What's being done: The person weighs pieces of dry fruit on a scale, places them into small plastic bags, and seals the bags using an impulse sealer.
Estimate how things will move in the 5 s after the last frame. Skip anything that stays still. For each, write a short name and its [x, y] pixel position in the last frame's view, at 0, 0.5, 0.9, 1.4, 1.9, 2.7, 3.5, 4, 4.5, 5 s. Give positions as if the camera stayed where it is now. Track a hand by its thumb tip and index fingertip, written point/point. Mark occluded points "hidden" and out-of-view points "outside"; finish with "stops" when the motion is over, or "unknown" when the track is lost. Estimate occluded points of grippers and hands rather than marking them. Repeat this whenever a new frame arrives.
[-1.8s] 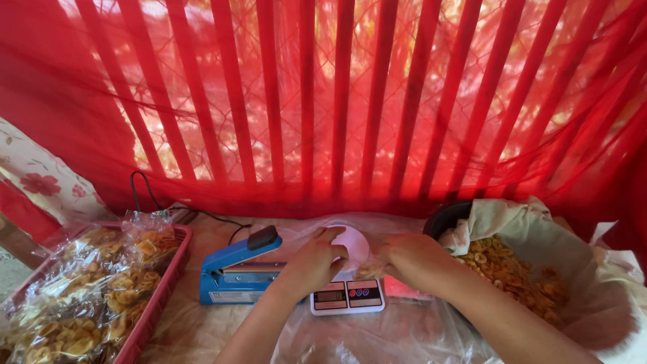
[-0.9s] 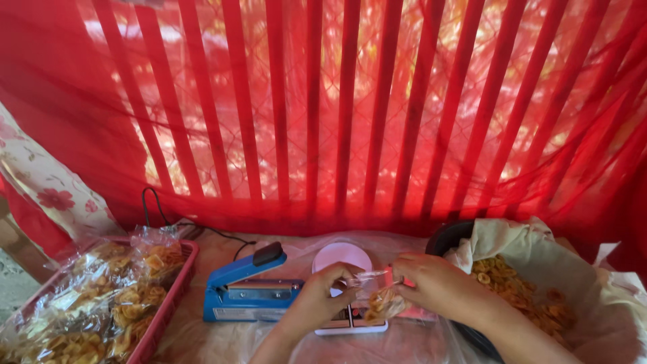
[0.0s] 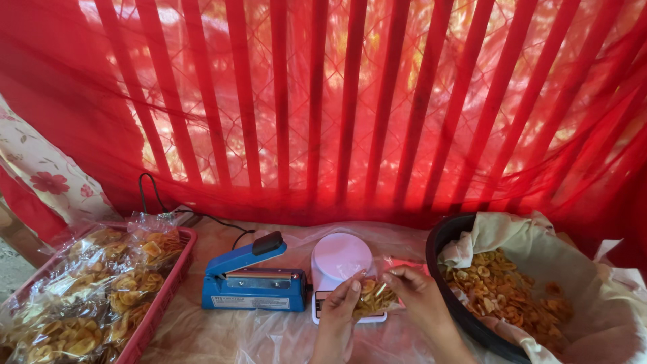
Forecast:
small clear plastic bag of dried fruit chips: [373, 292] [361, 286] [358, 285] [361, 285] [362, 288] [361, 291] [371, 300] [329, 295] [261, 275] [261, 269]
left hand: [355, 287]/[364, 279] [344, 265]/[357, 265] [334, 259]/[350, 256] [333, 262]/[349, 258] [337, 264]/[350, 257] [336, 274]/[347, 262] [352, 284]/[359, 280] [300, 279]/[304, 275] [234, 300]/[238, 288] [260, 293]/[259, 278]
right hand: [386, 280]/[382, 279] [378, 269]/[373, 269] [379, 275]/[376, 275] [388, 278]/[382, 281] [398, 278]/[394, 274] [393, 285]/[384, 281] [393, 283]/[384, 278] [349, 266]/[340, 266] [270, 256]/[268, 248] [278, 290]/[262, 281]

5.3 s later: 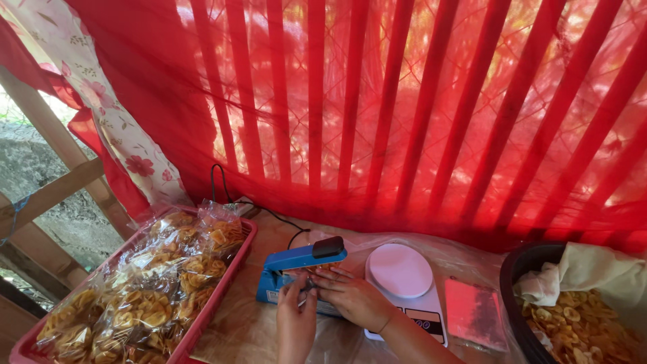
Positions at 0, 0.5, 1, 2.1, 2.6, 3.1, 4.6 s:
small clear plastic bag of dried fruit chips: [311, 272] [314, 270] [314, 271] [312, 253] [316, 250] [315, 250] [312, 270]
left hand: [313, 290]/[305, 277] [301, 282]/[296, 271] [307, 285]/[294, 272] [306, 285]/[295, 276] [299, 285]/[284, 280] [308, 277]/[315, 286] [315, 275]/[322, 283]
right hand: [330, 300]/[313, 289] [333, 298]/[316, 287] [341, 302]/[326, 288] [343, 275]/[331, 259] [343, 276]/[334, 264] [349, 278]/[333, 264] [327, 257]/[312, 246]

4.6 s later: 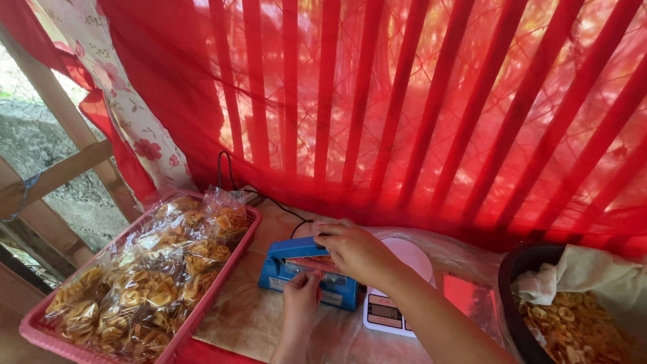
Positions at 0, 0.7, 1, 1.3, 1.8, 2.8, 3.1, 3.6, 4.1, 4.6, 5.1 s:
small clear plastic bag of dried fruit chips: [313, 264] [313, 245] [315, 243] [316, 246] [316, 244] [318, 265] [336, 263] [389, 315] [389, 333] [392, 336] [239, 235]
left hand: [317, 269]/[324, 277] [318, 268]/[326, 278] [309, 268]/[317, 277] [312, 269]/[318, 279] [316, 269]/[321, 277] [313, 270]/[318, 276] [330, 266]/[334, 272] [363, 284]/[358, 271] [376, 316]/[380, 307] [381, 324]/[383, 317] [217, 233]/[229, 237]
right hand: [331, 251]/[317, 239] [342, 270]/[326, 255] [342, 269]/[329, 254] [343, 272]/[328, 256] [346, 272]/[329, 256] [336, 253]/[323, 237] [358, 278]/[364, 229] [411, 305]/[392, 300] [395, 334]/[391, 316] [402, 335]/[396, 321] [421, 346]/[411, 326]

